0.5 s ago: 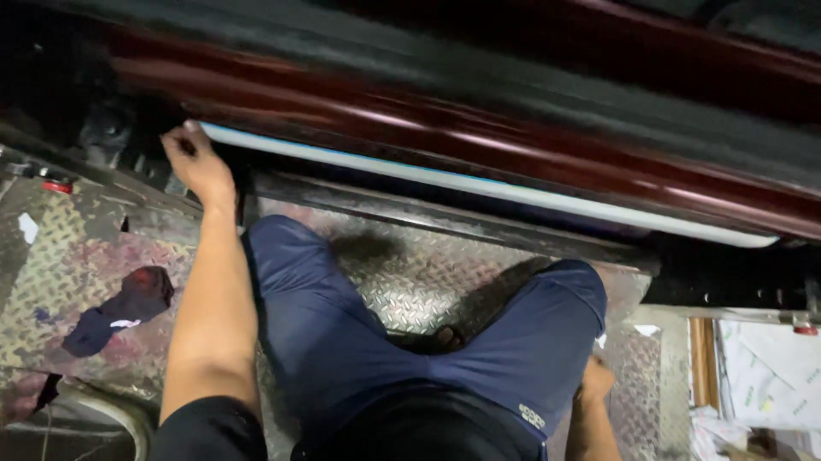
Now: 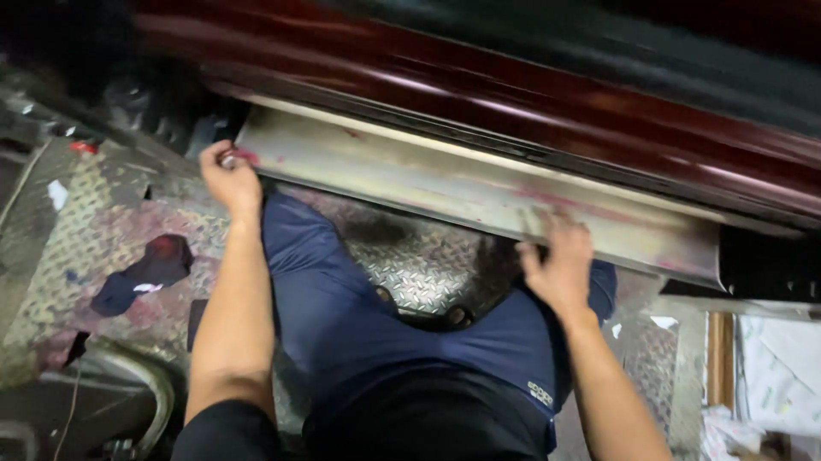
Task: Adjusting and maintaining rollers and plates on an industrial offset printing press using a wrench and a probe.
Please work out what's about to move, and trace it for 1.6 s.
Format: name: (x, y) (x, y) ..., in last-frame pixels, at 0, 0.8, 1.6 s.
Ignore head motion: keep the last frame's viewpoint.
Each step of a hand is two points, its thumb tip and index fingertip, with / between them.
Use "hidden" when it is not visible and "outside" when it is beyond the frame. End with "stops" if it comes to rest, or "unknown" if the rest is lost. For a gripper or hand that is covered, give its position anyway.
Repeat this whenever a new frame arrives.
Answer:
left hand: (234, 152)/(225, 142) (128, 121)/(73, 138) (86, 132)/(50, 149)
right hand: (541, 238)/(564, 207) (518, 238)/(500, 206) (504, 231)/(489, 202)

